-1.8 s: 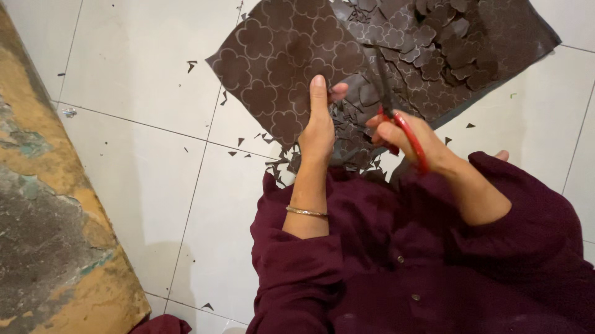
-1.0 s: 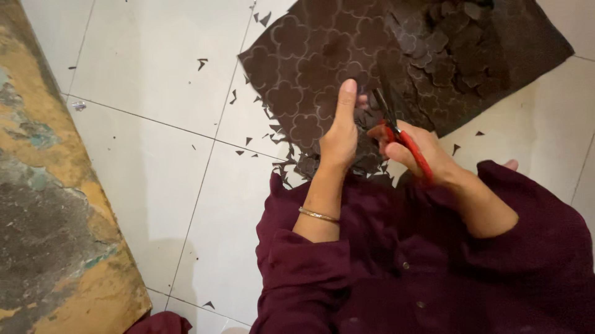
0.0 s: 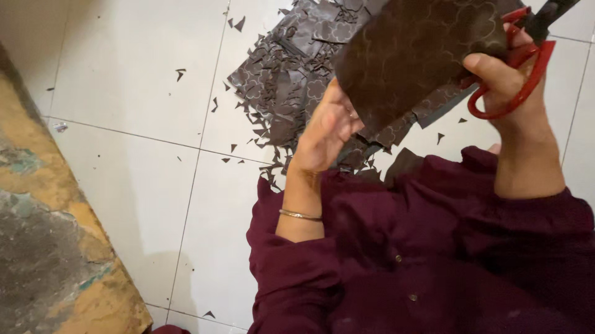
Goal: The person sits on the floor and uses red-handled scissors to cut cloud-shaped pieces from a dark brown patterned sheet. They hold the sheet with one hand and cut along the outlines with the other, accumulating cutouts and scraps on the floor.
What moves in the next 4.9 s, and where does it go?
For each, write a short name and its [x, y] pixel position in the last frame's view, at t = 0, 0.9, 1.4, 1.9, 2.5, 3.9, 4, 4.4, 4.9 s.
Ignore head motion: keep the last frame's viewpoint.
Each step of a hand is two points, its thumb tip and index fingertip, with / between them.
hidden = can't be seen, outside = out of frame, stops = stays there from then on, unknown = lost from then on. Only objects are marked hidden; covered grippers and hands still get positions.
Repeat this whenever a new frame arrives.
red-handled scissors: [530, 42] [503, 48] [461, 58] [504, 52] [436, 84] [382, 121] stops
dark brown patterned sheet: [418, 51] [407, 93] [366, 52] [405, 84] [316, 46] [330, 50] stops
left hand: [329, 115]/[356, 67] [375, 115]/[383, 101] [351, 92]/[344, 72] [341, 100]/[346, 81] [301, 75]/[291, 58] [347, 85]/[326, 55] stops
right hand: [475, 68]/[481, 37] [460, 64]/[466, 53] [426, 86]/[427, 69] [467, 81]/[475, 66] [418, 91]/[411, 99] [382, 133]/[369, 142] [384, 135]/[372, 144] [390, 130]/[384, 151] [390, 130]/[390, 152]

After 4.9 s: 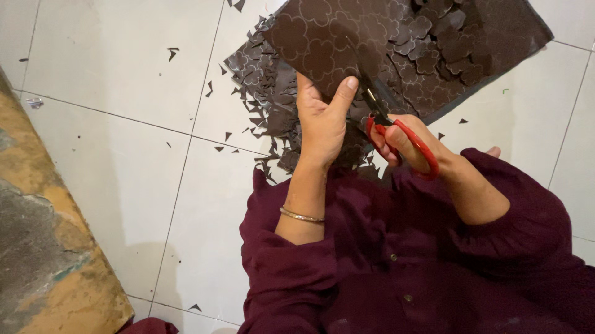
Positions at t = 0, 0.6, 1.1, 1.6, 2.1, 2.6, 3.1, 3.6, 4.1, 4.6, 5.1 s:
red-handled scissors: [383, 121] [383, 120] [390, 118] [395, 119] [394, 122] [393, 126] [393, 126] [380, 130] [362, 127] [356, 129] [355, 126]
dark brown patterned sheet: [333, 41] [332, 40] [338, 44] [351, 45] [366, 48] [370, 52] [360, 57] [358, 53] [342, 52] stops
left hand: [353, 81]/[330, 49] [353, 79]/[330, 51] [353, 89]/[340, 60] [355, 92]/[348, 72] [364, 101]/[360, 78] [353, 100]/[352, 75] [348, 95]/[342, 71] [336, 102]/[331, 71] [324, 94]/[312, 61] [317, 97]/[303, 60] [318, 91]/[310, 65]
right hand: [391, 127]/[388, 149] [383, 122]/[385, 144] [397, 132]/[396, 148] [391, 132]/[400, 147] [421, 134]/[398, 152] [415, 138]/[398, 154] [399, 144]/[392, 154] [389, 151]/[384, 160] [365, 146]/[365, 156] [355, 146]/[357, 157] [352, 142]/[355, 153]

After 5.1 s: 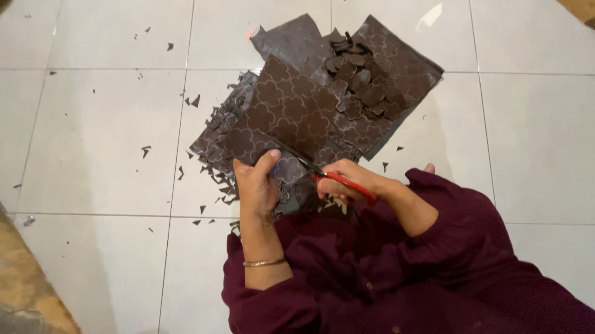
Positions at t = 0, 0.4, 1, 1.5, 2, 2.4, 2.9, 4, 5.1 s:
red-handled scissors: [319, 173] [326, 174] [344, 169] [341, 168] [327, 168] [320, 167] [339, 173] [343, 172] [344, 169]
dark brown patterned sheet: [284, 116] [288, 117] [304, 115] [306, 115] [298, 118] [289, 116] [306, 115] [318, 115] [334, 113]
left hand: [276, 152]/[264, 134] [282, 154]/[269, 132] [300, 149]/[289, 131] [299, 148]/[292, 131] [293, 148]/[283, 128] [285, 148]/[274, 129] [299, 148]/[287, 129] [309, 147]/[296, 125] [312, 156]/[305, 135]
right hand: [319, 187]/[327, 196] [332, 186]/[332, 198] [354, 178]/[349, 195] [348, 181]/[347, 194] [330, 173]/[333, 193] [321, 179]/[324, 192] [344, 175]/[339, 198] [347, 173]/[342, 195] [358, 171]/[348, 190]

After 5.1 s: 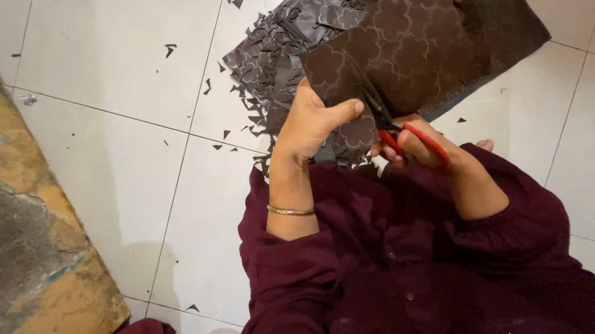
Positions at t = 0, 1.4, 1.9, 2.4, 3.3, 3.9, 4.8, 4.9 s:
red-handled scissors: [389, 128] [386, 127] [389, 130] [386, 130] [385, 128] [381, 115] [383, 138] [383, 138]
dark brown patterned sheet: [390, 60] [403, 60] [396, 58] [396, 58] [402, 60] [354, 114] stops
left hand: [360, 104]/[358, 77] [368, 111]/[366, 55] [364, 97]/[351, 36] [365, 101]/[348, 30] [364, 108]/[349, 38] [313, 98]/[278, 47] unknown
right hand: [409, 135]/[380, 152] [399, 132]/[380, 157] [403, 135]/[378, 157] [401, 138]/[382, 159] [397, 131]/[382, 162] [363, 117]/[381, 127] outside outside

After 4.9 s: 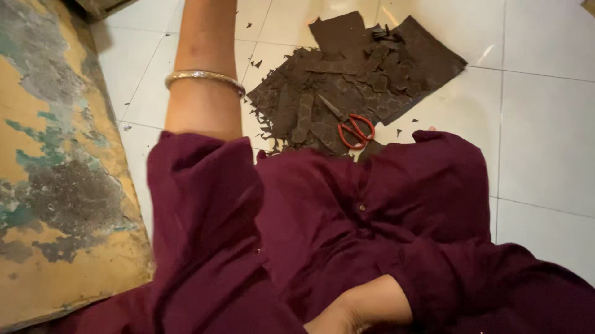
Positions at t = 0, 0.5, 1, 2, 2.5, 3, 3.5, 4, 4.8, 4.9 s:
red-handled scissors: [346, 122] [346, 122] [346, 122] [346, 122] [356, 134] [354, 145] [369, 121] [397, 86] [379, 108] [372, 115]
small brown patterned strip: hidden hidden hidden [283, 81] [328, 114] [322, 110] [319, 116] [343, 112] [327, 106] [325, 107]
right hand: outside outside [377, 277]/[347, 251] [416, 129]/[409, 95] [355, 147]/[360, 134] [363, 156]/[370, 137] [379, 139]/[376, 128] [369, 112]/[381, 105] [365, 128]/[369, 121] [360, 136]/[361, 128]

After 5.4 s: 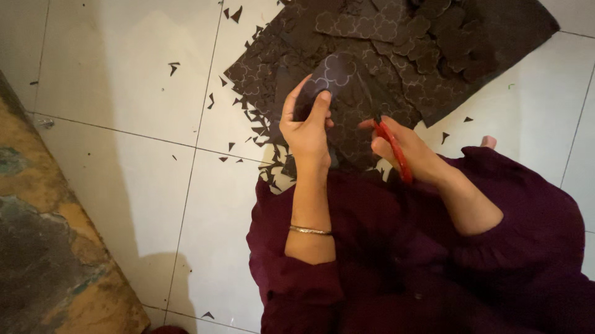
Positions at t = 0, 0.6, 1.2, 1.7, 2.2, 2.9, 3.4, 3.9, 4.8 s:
red-handled scissors: [381, 127] [372, 131] [374, 131] [375, 132] [375, 131] [379, 129] [423, 96] [372, 131] [375, 131]
small brown patterned strip: [330, 79] [342, 85] [340, 89] [334, 90] [332, 90] [329, 94] [373, 118] [331, 81] [345, 83]
left hand: [326, 93]/[313, 78] [344, 97]/[332, 79] [345, 98]/[331, 79] [343, 99]/[329, 77] [342, 99]/[327, 76] [338, 99]/[324, 79] [357, 126]/[369, 102] [331, 96]/[318, 82] [345, 97]/[328, 78]
right hand: [370, 142]/[363, 128] [370, 154]/[355, 137] [388, 149]/[359, 149] [373, 145]/[364, 154] [377, 148]/[370, 157] [395, 136]/[381, 163] [393, 121]/[391, 131] [369, 153]/[356, 137] [387, 151]/[360, 143]

